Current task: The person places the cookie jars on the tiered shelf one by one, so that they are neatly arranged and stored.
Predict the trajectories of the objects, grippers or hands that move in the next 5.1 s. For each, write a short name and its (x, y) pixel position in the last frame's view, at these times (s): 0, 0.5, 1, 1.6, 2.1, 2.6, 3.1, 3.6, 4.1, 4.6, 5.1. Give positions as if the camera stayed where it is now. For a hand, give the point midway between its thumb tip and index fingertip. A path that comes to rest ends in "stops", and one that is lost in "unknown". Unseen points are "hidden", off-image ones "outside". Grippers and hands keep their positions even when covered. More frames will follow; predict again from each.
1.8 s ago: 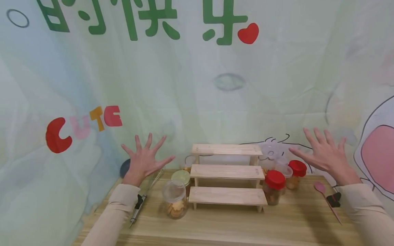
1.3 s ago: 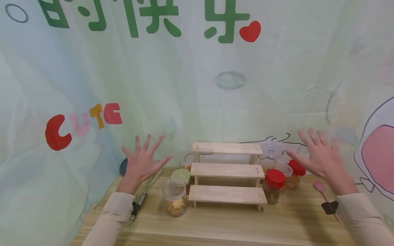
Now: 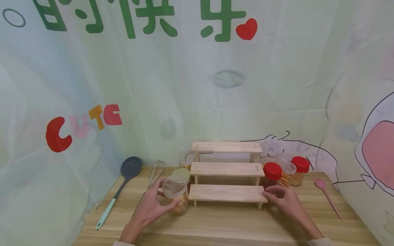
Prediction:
wide clear cookie jar: (177, 196) (181, 176) (199, 157) (223, 141) (237, 135) (245, 134) stops
left hand: (169, 187) (172, 169) (191, 151) (214, 136) (228, 130) (233, 138) (232, 142) (210, 152) (180, 164) (177, 175) (176, 181)

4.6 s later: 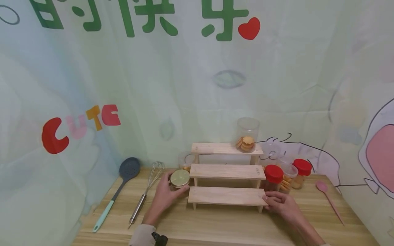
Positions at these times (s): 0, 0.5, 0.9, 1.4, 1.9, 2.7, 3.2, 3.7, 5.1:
gold-lidded glass cookie jar: (180, 183) (181, 184) (179, 178) (175, 169) (190, 157) (218, 142) (223, 142) (226, 140) (227, 139)
left hand: (176, 177) (175, 183) (173, 176) (171, 169) (185, 156) (212, 142) (214, 143) (217, 142) (179, 152)

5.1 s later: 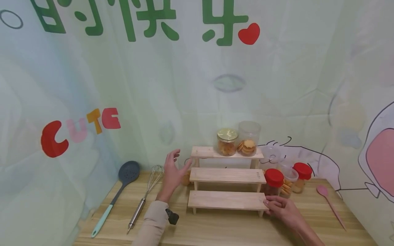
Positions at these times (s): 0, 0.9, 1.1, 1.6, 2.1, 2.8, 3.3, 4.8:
wide clear cookie jar: (186, 172) (186, 172) (185, 172) (182, 172) (174, 160) (186, 142) (200, 140) (207, 139)
left hand: (179, 155) (179, 160) (178, 161) (175, 161) (165, 148) (176, 130) (191, 129) (195, 147)

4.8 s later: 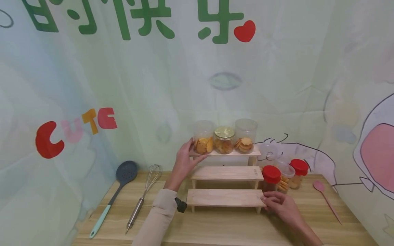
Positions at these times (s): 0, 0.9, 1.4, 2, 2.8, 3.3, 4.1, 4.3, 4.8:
red-lidded cookie jar: (270, 181) (270, 181) (271, 181) (270, 182) (274, 176) (270, 162) (222, 161) (217, 160) (207, 160)
left hand: (193, 146) (181, 184) (184, 189) stops
right hand: (254, 194) (263, 168) (259, 170) (259, 170) (265, 163) (261, 150) (212, 150) (206, 149) (196, 148)

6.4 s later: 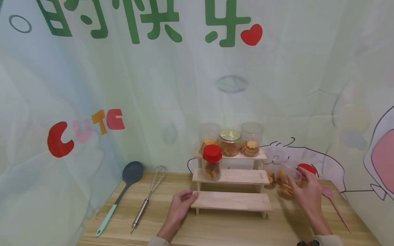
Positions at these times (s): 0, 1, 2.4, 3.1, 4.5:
narrow translucent cookie jar: (289, 183) (285, 184) (282, 172) (249, 166) (232, 163)
right hand: (282, 171) (279, 175) (275, 164) (243, 158) (224, 155)

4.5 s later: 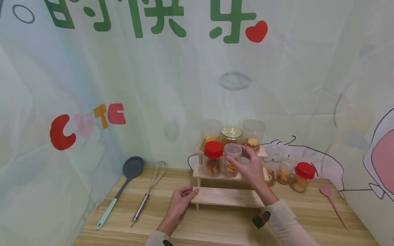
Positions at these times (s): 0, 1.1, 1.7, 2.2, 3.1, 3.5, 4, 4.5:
red-lidded cookie jar: (302, 177) (302, 177) (302, 177) (302, 177) (301, 178) (299, 173) (289, 167) (269, 164)
right hand: (225, 152) (268, 159) (300, 162) (297, 167) (297, 167) (293, 163) (284, 156) (262, 153)

